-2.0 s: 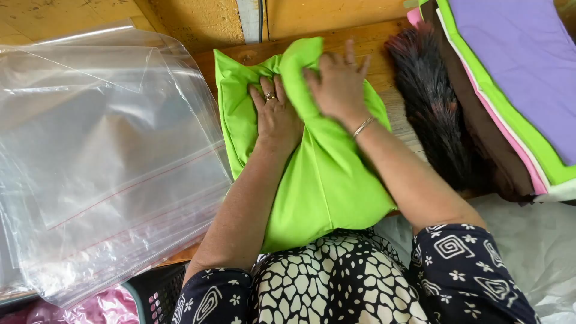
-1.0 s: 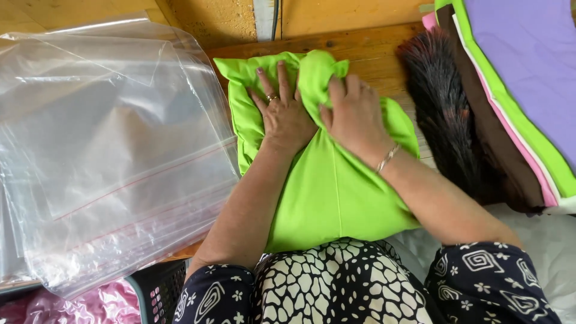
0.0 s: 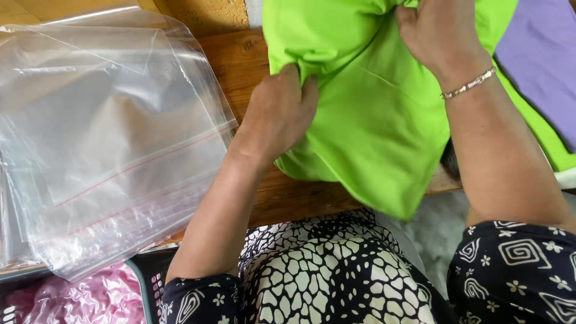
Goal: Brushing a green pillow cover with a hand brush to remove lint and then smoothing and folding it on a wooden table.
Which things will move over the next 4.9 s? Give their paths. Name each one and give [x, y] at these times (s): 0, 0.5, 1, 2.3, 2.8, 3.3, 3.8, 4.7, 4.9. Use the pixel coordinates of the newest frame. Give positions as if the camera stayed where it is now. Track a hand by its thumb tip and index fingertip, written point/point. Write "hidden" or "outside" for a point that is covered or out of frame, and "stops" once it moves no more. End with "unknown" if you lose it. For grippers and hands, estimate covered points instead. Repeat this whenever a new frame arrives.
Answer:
lime green pillow: [373, 90] [334, 116] [339, 116] [346, 116] [348, 113] [343, 125] [355, 129] [339, 120] [337, 121]
dark feather duster brush: [450, 162] [443, 85] [454, 83] [401, 70] [397, 77] [389, 83] [410, 93] [345, 103] [424, 76]
left hand: [315, 78]/[308, 94] [347, 107]/[294, 61] [340, 127]/[304, 72] [325, 113]/[304, 77] [325, 111]/[304, 71] [310, 89]/[284, 128] [310, 112]/[299, 104] [354, 138]/[323, 77] [349, 139]/[332, 87]

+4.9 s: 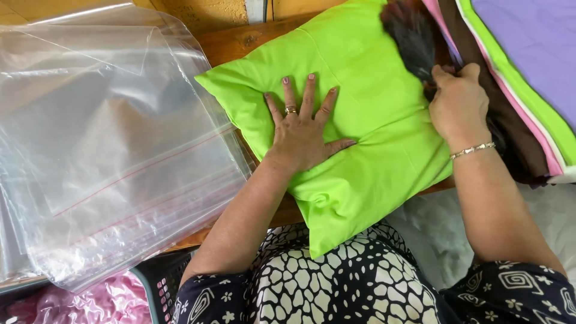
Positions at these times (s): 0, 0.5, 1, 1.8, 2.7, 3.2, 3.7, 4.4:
lime green pillow: [342, 121] [343, 126] [344, 135] [350, 138] [345, 108] [345, 118] [350, 104] [351, 118]
dark feather duster brush: [430, 72] [441, 74] [422, 64] [415, 80] [414, 74] [429, 79] [431, 49] [402, 55]
left hand: [355, 139]/[335, 86] [342, 158]/[333, 99] [343, 165]/[340, 104] [322, 109]/[308, 117] [348, 125]/[332, 89] [319, 110]/[308, 110] [387, 186]/[378, 172] [352, 112]/[332, 73]
right hand: [443, 88]/[434, 71] [452, 93]/[444, 69] [437, 72]/[427, 59] [421, 109]/[440, 106] [431, 92]/[423, 79] [411, 102]/[434, 90] [444, 83]/[453, 53] [422, 71]/[406, 55]

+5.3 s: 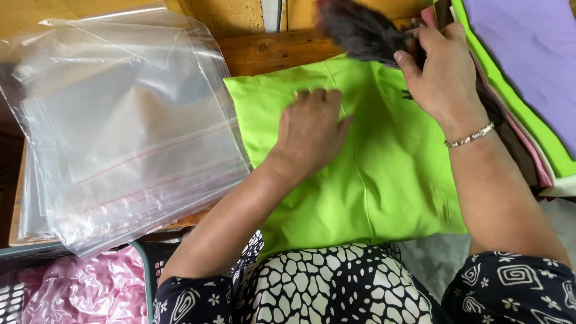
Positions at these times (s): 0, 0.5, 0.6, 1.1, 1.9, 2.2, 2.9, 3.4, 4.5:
lime green pillow: [351, 157] [352, 146] [351, 148] [348, 142] [350, 142] [351, 149] [356, 148] [362, 130] [364, 128]
dark feather duster brush: [392, 47] [425, 83] [418, 72] [368, 116] [394, 108] [373, 141] [449, 99] [401, 67] [359, 106]
left hand: [351, 119]/[333, 110] [340, 109]/[326, 82] [340, 111]/[325, 83] [339, 116]/[328, 86] [337, 115]/[330, 71] [332, 122]/[333, 73] [338, 130]/[358, 99] [313, 102]/[306, 105] [334, 118]/[317, 109]
right hand: [401, 56]/[412, 39] [430, 98]/[428, 92] [425, 98]/[421, 78] [375, 143]/[367, 128] [405, 133]/[400, 117] [380, 156]/[377, 142] [450, 111]/[460, 130] [439, 84]/[430, 65] [378, 124]/[365, 104]

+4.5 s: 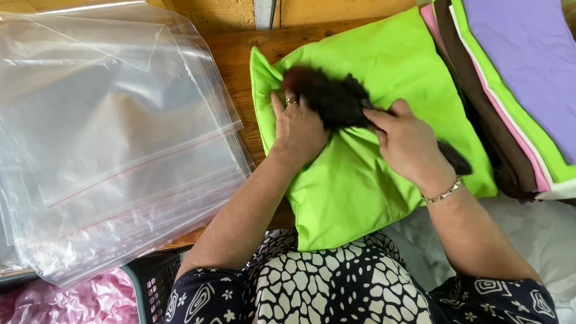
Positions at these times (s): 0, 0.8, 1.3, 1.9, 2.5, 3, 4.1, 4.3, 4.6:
lime green pillow: [364, 135] [334, 149] [343, 142] [342, 148] [341, 145] [348, 147] [329, 126] [328, 129] [329, 124]
dark feather duster brush: [360, 112] [395, 88] [426, 63] [334, 114] [373, 112] [410, 102] [409, 78] [360, 116] [434, 80]
left hand: [334, 125]/[315, 114] [348, 124]/[317, 70] [344, 134]/[332, 89] [347, 132]/[335, 93] [342, 134]/[324, 105] [313, 113]/[305, 112] [340, 115]/[322, 83] [324, 129]/[308, 111] [340, 116]/[323, 83]
right hand: [379, 132]/[366, 111] [411, 122]/[414, 92] [442, 84]/[445, 58] [361, 118]/[338, 106] [392, 132]/[381, 112] [431, 128]/[431, 106] [424, 104]/[421, 79] [378, 130]/[359, 115] [448, 101]/[446, 79]

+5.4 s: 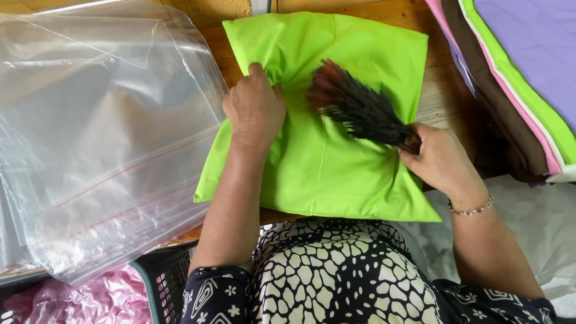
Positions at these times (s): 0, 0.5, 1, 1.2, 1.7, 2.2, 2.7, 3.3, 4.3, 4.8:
lime green pillow: [324, 121] [342, 110] [332, 112] [327, 108] [325, 108] [326, 112] [344, 118] stops
dark feather duster brush: [383, 121] [438, 41] [393, 120] [457, 93] [442, 89] [399, 73] [424, 127] [431, 61] [423, 60] [405, 80]
left hand: [272, 90]/[261, 84] [295, 108]/[297, 115] [347, 158]/[329, 117] [349, 156]/[330, 115] [350, 157]/[335, 117] [343, 160]/[337, 124] [312, 133]/[306, 120] [348, 166]/[333, 120] [346, 169]/[301, 117] [347, 168]/[304, 115]
right hand: [401, 152]/[408, 147] [445, 63]/[459, 49] [418, 141]/[410, 124] [469, 111]/[468, 98] [461, 113]/[455, 95] [404, 87]/[411, 71] [452, 152]/[461, 157] [449, 77]/[440, 61] [447, 83]/[439, 78] [433, 96]/[419, 81]

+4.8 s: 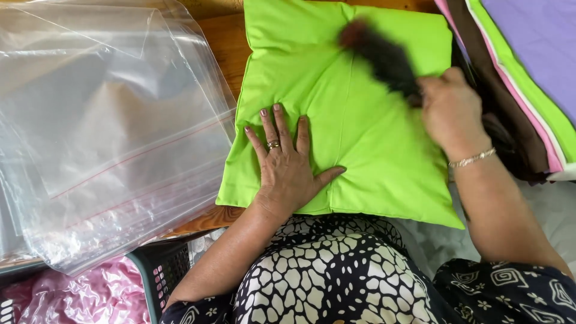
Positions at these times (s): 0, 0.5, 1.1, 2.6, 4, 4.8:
lime green pillow: [344, 115] [343, 116] [348, 119] [357, 75] [320, 107] [341, 127]
dark feather duster brush: [405, 81] [404, 79] [410, 95] [423, 179] [416, 47] [356, 111]
left hand: [344, 168]/[303, 114] [336, 166]/[307, 117] [308, 110]/[258, 85] [326, 69]/[333, 62] [359, 157]/[343, 115] [324, 128]/[299, 110]
right hand: [433, 98]/[419, 82] [427, 89]/[417, 77] [415, 119]/[440, 104] [417, 97]/[392, 96] [422, 80]/[430, 49] [375, 126]/[352, 105]

